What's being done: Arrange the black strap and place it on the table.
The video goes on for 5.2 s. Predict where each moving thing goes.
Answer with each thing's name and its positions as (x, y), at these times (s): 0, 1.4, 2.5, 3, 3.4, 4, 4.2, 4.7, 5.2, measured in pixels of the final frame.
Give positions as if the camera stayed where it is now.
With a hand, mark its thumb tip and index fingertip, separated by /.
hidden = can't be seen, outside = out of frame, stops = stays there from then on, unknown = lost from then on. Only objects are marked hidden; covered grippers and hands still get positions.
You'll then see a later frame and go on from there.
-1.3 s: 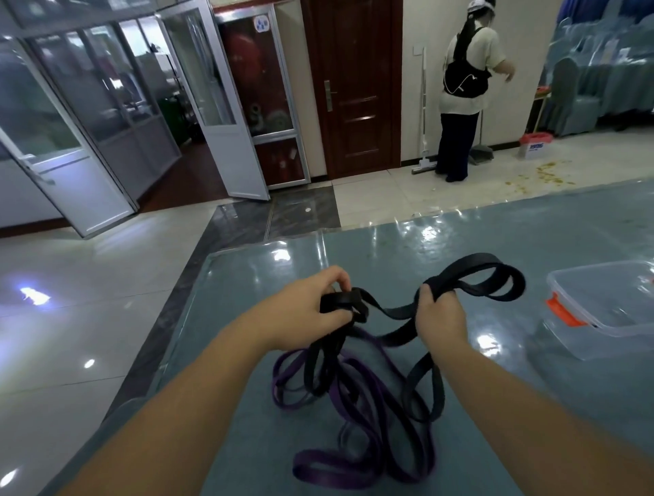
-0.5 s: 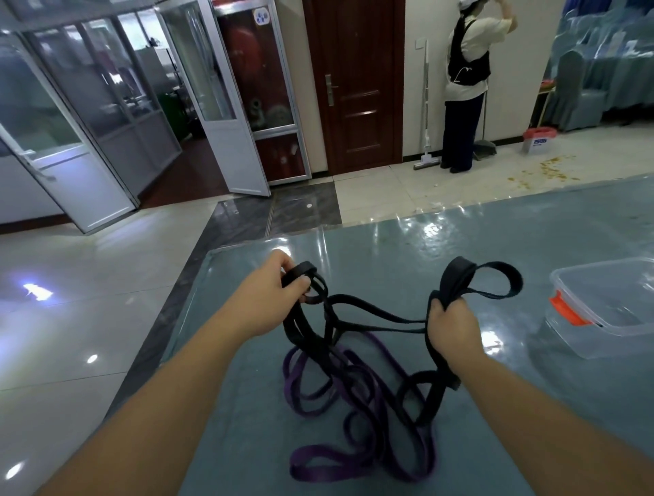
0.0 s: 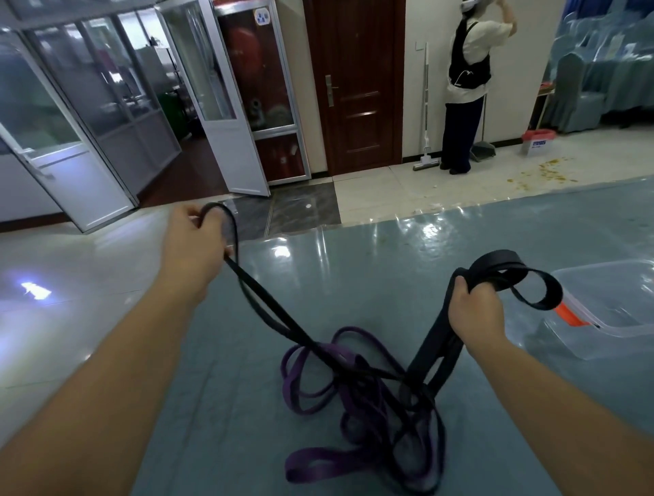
wide black strap: (465, 302) (438, 261) (412, 331) (434, 293) (425, 307) (444, 313) (451, 344) (429, 366) (472, 414)
narrow black strap: (286, 325) (337, 276) (302, 260) (305, 342) (335, 391) (358, 472) (360, 472) (334, 397) (336, 351)
left hand: (216, 207)/(211, 210) (339, 258)/(342, 265) (298, 207)/(312, 205) (297, 304)/(293, 307) (323, 354)/(305, 380) (396, 382)/(392, 373) (387, 361)/(385, 357) (323, 305)/(331, 309) (313, 263)/(320, 268)
right hand: (462, 278)/(463, 301) (403, 215)/(408, 215) (393, 273)/(397, 277) (449, 245)/(443, 247) (437, 253)/(429, 256) (455, 269)/(447, 275) (459, 295)/(458, 306) (443, 365)/(459, 366) (487, 395)/(501, 401)

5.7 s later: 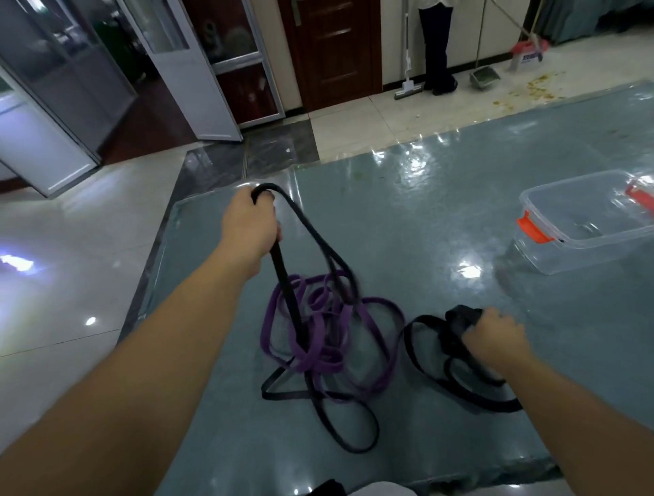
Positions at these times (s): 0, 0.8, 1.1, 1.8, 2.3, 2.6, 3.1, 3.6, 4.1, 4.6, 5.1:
wide black strap: (458, 350) (448, 370) (448, 370) (448, 370) (448, 370) (448, 370) (448, 370) (448, 370) (518, 354) (500, 351) (494, 345)
narrow black strap: (289, 291) (302, 269) (284, 232) (297, 127) (369, 101) (426, 99) (463, 221) (473, 309) hidden hidden hidden
left hand: (264, 194)/(274, 199) (249, 218)/(273, 224) (302, 259)/(308, 249) (240, 26)/(253, 33) outside (317, 109)/(326, 131) (478, 196)/(461, 219) (439, 311)/(430, 329) (450, 347)/(451, 359) (459, 383)/(462, 392) (466, 391)/(449, 383)
right hand: (465, 332)/(484, 330) (294, 226)/(297, 241) (263, 155)/(267, 179) (338, 128)/(361, 177) (362, 185)/(356, 197) (400, 153)/(402, 152) (432, 240)/(428, 232) (505, 314)/(508, 301) (495, 347)/(503, 314) (493, 406)/(489, 335) (506, 380)/(498, 343)

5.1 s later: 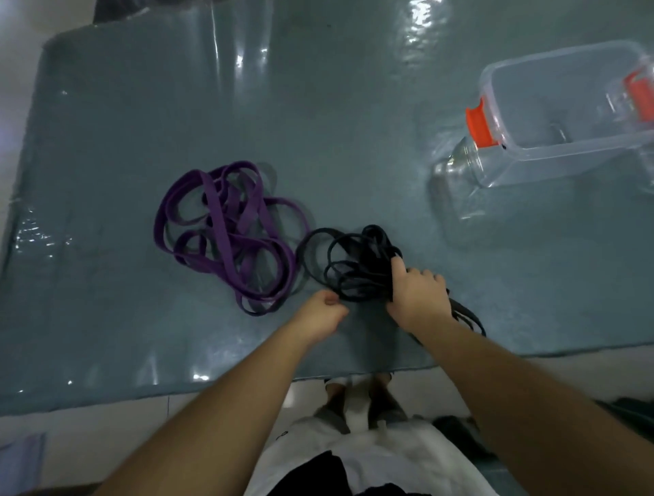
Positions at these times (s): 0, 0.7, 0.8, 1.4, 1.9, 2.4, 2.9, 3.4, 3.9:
wide black strap: (376, 271) (435, 291) (466, 293) outside outside outside outside outside outside
left hand: (345, 310)/(337, 298) (375, 299)/(381, 295) (395, 300)/(402, 303) outside outside outside outside outside outside
right hand: (392, 300)/(397, 262) (440, 316)/(457, 291) (471, 319)/(492, 294) outside outside outside outside outside outside

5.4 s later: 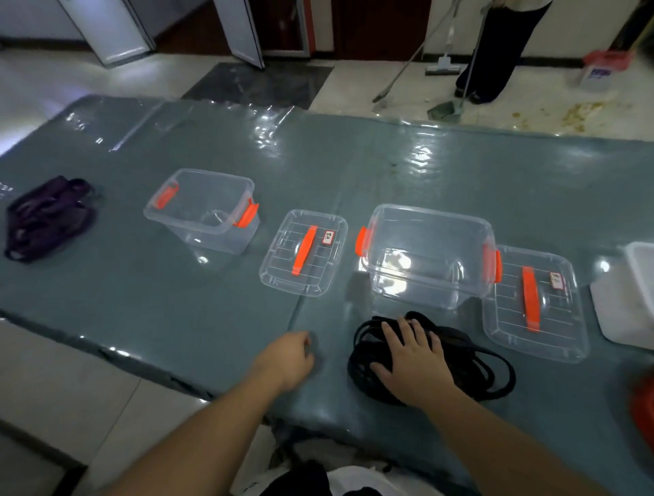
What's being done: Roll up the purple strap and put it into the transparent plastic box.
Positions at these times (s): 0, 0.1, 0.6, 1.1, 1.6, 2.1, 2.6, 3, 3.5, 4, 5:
wide black strap: (445, 358) (413, 356) stops
purple strap: (49, 217) (49, 217) (49, 217) (49, 217) (49, 217) (49, 217) (49, 217) (49, 217) (47, 213) (40, 210) (23, 214)
left hand: (306, 353)/(305, 351) (289, 347)/(288, 344) (101, 348)/(104, 348) outside outside outside outside outside (13, 228)/(20, 235) outside/(3, 209) outside
right hand: (372, 359)/(386, 317) (353, 348)/(366, 312) (143, 331)/(163, 302) (4, 325)/(24, 294) outside outside outside (12, 234)/(43, 225) (32, 238)/(64, 236) (38, 232)/(62, 241) outside/(13, 234)

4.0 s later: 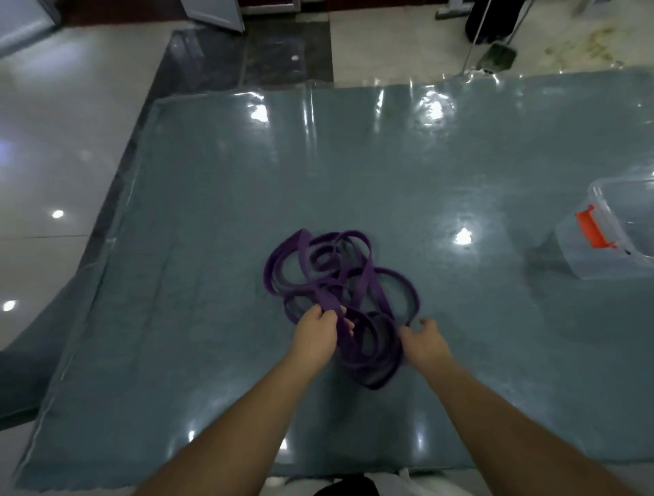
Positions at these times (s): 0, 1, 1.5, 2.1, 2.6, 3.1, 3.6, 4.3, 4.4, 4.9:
purple strap: (339, 297) (337, 312) (404, 319) outside outside outside outside outside outside outside
left hand: (331, 316)/(342, 317) (331, 365)/(349, 355) (382, 368)/(357, 287) (618, 381)/(622, 382) outside outside outside outside outside outside
right hand: (395, 332)/(413, 331) (356, 353)/(355, 350) (444, 344)/(431, 341) outside outside outside outside outside outside outside

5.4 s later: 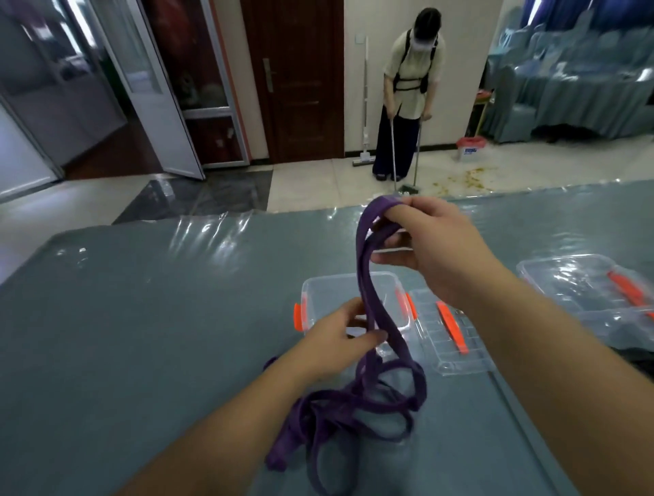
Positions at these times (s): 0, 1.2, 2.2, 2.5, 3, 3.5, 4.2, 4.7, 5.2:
purple strap: (363, 378) (368, 357) (349, 294) (349, 271) (360, 357) (336, 363) (332, 380) (349, 376) (355, 357)
left hand: (385, 332)/(381, 305) (300, 271)/(303, 274) (331, 227)/(343, 222) (314, 170)/(325, 162) (276, 302)/(283, 305) (303, 396)/(306, 404) (327, 422)/(330, 415) (359, 373)/(366, 369) (359, 363)/(365, 363)
right hand: (385, 215)/(376, 218) (382, 237)/(379, 242) (362, 265)/(362, 236) (349, 336)/(354, 342) (368, 281)/(383, 299) (346, 291)/(353, 310) (343, 300)/(346, 319) (338, 328)/(342, 343) (346, 319)/(336, 331)

